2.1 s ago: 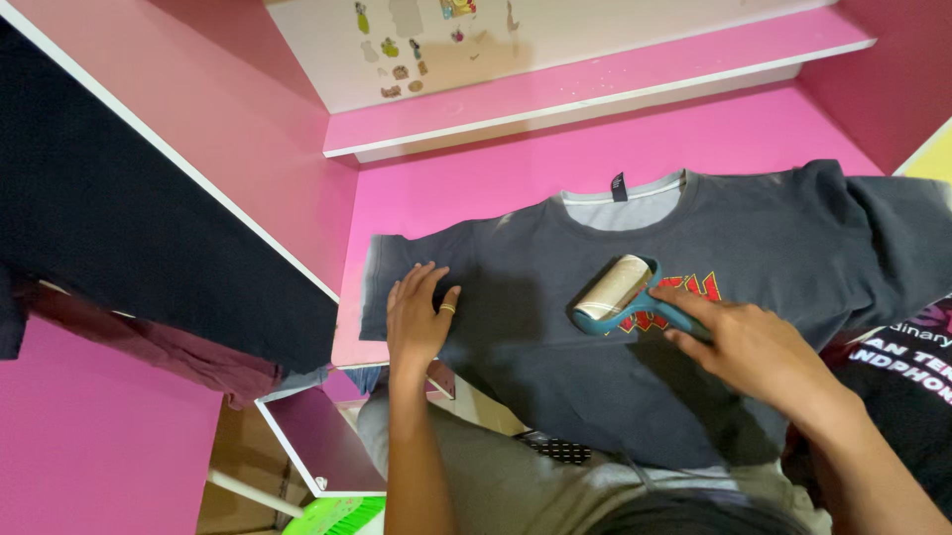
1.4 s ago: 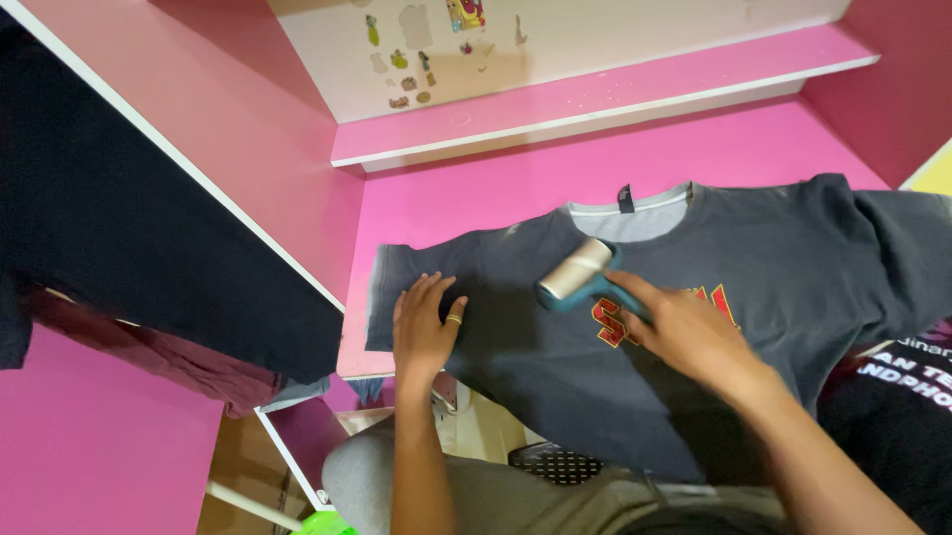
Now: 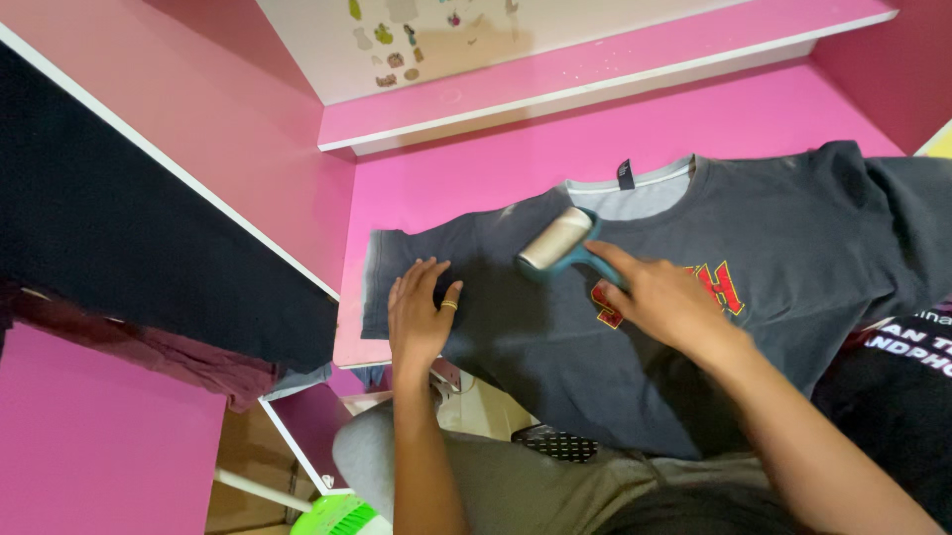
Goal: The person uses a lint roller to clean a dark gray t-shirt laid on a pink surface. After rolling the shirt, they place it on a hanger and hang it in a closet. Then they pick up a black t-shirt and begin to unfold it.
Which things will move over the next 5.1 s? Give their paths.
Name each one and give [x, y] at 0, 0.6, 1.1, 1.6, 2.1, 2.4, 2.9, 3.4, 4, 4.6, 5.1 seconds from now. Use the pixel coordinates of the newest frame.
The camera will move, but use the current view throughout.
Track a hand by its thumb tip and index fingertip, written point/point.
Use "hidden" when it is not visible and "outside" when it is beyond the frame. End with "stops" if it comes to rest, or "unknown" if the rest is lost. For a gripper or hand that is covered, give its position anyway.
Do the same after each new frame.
teal-handled lint roller: [571, 251] [546, 237] [579, 253] [555, 244] [575, 246] [540, 232] [541, 228] [546, 227] [539, 226] stops
left hand: [456, 284]/[443, 264] [457, 284]/[444, 263] [454, 281]/[442, 261] [757, 478]/[780, 445] outside/[918, 531] [876, 508]/[897, 493] [887, 521]/[916, 500] outside/[914, 512] outside/[905, 527] outside/[878, 521] outside/[896, 519]
right hand: [601, 289]/[593, 240] [577, 277]/[569, 228] [615, 296]/[606, 246] [587, 276]/[577, 232] [603, 271]/[595, 230] [569, 266]/[561, 221] stops

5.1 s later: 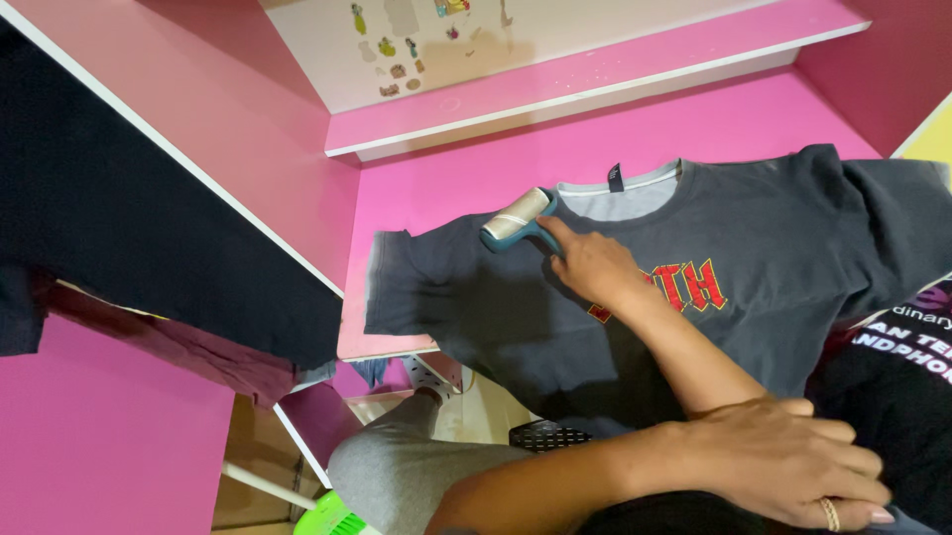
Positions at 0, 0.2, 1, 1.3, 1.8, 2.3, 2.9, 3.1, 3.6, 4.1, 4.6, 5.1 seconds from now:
teal-handled lint roller: [527, 226] [532, 227] [530, 232] [530, 228] [531, 227] [527, 224] [564, 249] [539, 231] [555, 244] [587, 265] [509, 208] [602, 278]
left hand: outside/[872, 508] [870, 532]/[855, 510] outside/[842, 503] outside/[845, 515] outside/[853, 502] [834, 530]/[801, 486] [475, 320]/[466, 293] [475, 318]/[465, 293] [464, 296]/[443, 273] stops
right hand: [558, 260]/[548, 214] [556, 259]/[547, 216] [558, 262]/[546, 219] [558, 262]/[547, 216] [556, 260]/[547, 214] [556, 259]/[545, 213] [594, 284]/[584, 239] [567, 271]/[555, 220] [586, 277]/[575, 232] [624, 293]/[615, 250] [533, 238]/[523, 195] [647, 315]/[628, 269]

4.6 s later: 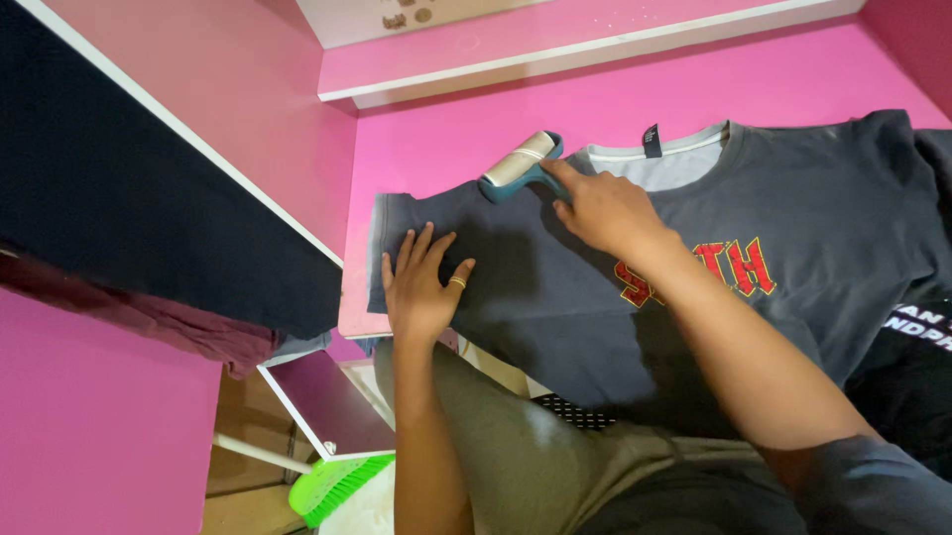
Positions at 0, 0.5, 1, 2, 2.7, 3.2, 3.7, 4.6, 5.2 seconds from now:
teal-handled lint roller: [530, 171] [634, 253] [712, 286] [771, 134] [784, 98] stops
right hand: [556, 206]/[546, 156] [683, 296]/[663, 243] [776, 330]/[746, 272] [789, 194]/[809, 131] [807, 157]/[821, 143] [792, 173]/[829, 113] [790, 178]/[823, 115] stops

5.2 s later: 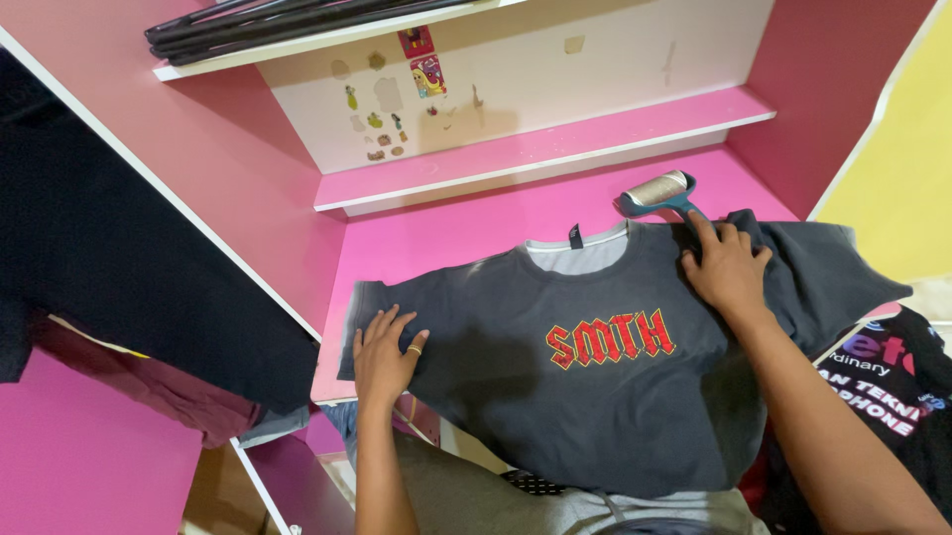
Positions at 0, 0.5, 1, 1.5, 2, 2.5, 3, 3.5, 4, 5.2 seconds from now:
teal-handled lint roller: [666, 199] [670, 199] [670, 199] [667, 203] [668, 214] [684, 241] [672, 195] [574, 307] [565, 304] [565, 304]
left hand: [425, 335]/[412, 316] [426, 335]/[413, 316] [426, 335]/[413, 317] [426, 336]/[413, 318] [426, 338]/[413, 319] [426, 340]/[413, 321] [424, 336]/[411, 317] [423, 341]/[411, 322] [427, 344]/[414, 321] [628, 429]/[607, 406]
right hand: [684, 258]/[695, 213] [686, 257]/[697, 212] [686, 257]/[697, 213] [685, 260]/[695, 215] [685, 255]/[693, 220] [705, 273]/[712, 238] [690, 228]/[697, 194] [606, 351]/[596, 319] [655, 276]/[665, 249] [586, 499]/[601, 471]

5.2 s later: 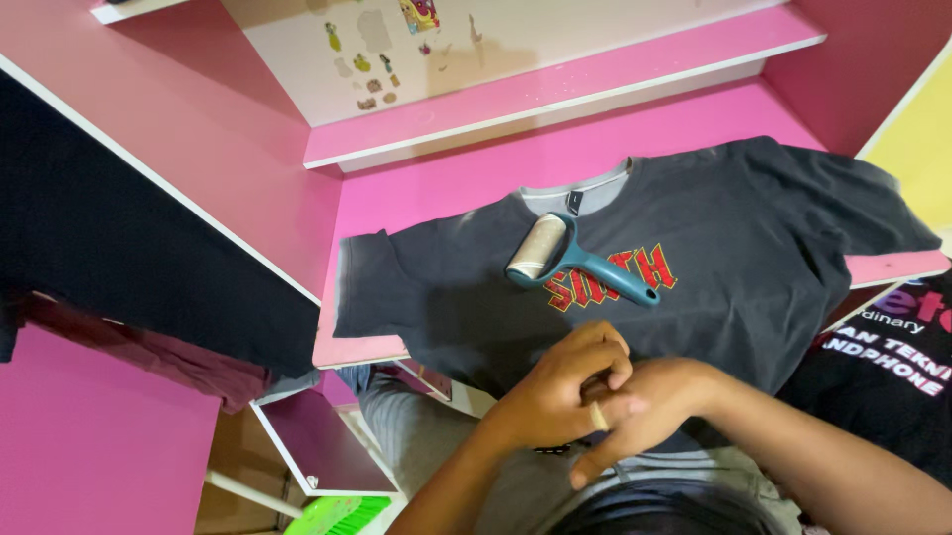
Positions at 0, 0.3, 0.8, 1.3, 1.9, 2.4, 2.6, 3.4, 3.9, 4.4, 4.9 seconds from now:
teal-handled lint roller: [565, 257] [565, 257] [565, 257] [565, 257] [565, 257] [566, 267] [565, 267] [506, 249] [506, 263] [524, 280] [472, 239]
left hand: [638, 409]/[616, 382] [636, 429]/[617, 416] [624, 427]/[606, 401] [622, 415]/[597, 402] [598, 396]/[632, 387] [459, 289]/[467, 286] [470, 293]/[473, 287] stops
right hand: [593, 473]/[611, 442] [576, 530]/[507, 493] [555, 502]/[506, 479] [574, 495]/[524, 481] [581, 482]/[535, 475] [592, 289]/[588, 261] [594, 292]/[593, 250] [547, 280]/[531, 242] [559, 293]/[545, 256] [580, 311]/[574, 272] [519, 269]/[516, 238]

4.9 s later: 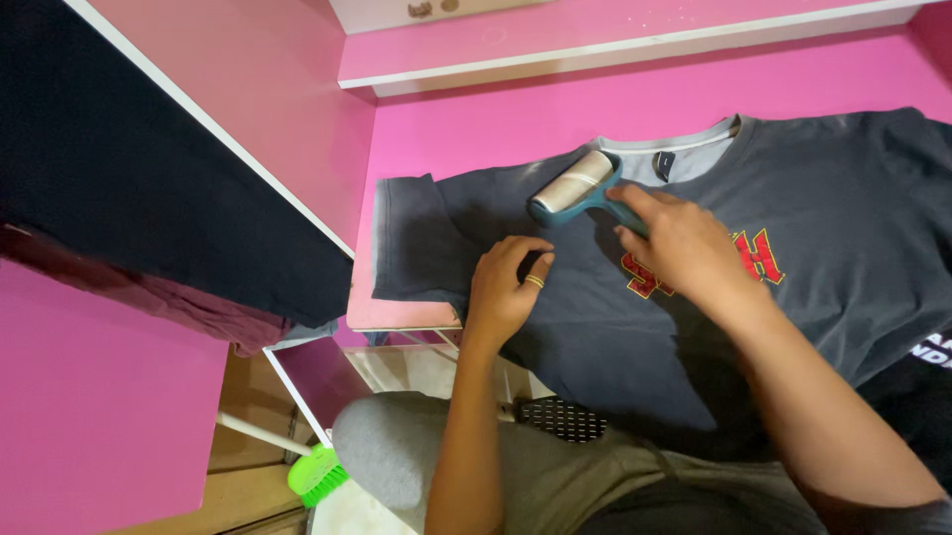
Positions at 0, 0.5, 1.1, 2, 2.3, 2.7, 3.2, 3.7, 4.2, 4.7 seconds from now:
teal-handled lint roller: [589, 195] [618, 220] [624, 226] [656, 255] [682, 279] [683, 284] [600, 211] [738, 326] [621, 221] [743, 325]
right hand: [615, 233]/[615, 192] [645, 262]/[645, 219] [644, 267]/[645, 224] [667, 293]/[668, 247] [696, 321]/[695, 270] [698, 316]/[698, 270] [620, 250]/[614, 205] [774, 373]/[761, 315] [633, 264]/[628, 214] [783, 378]/[773, 319]

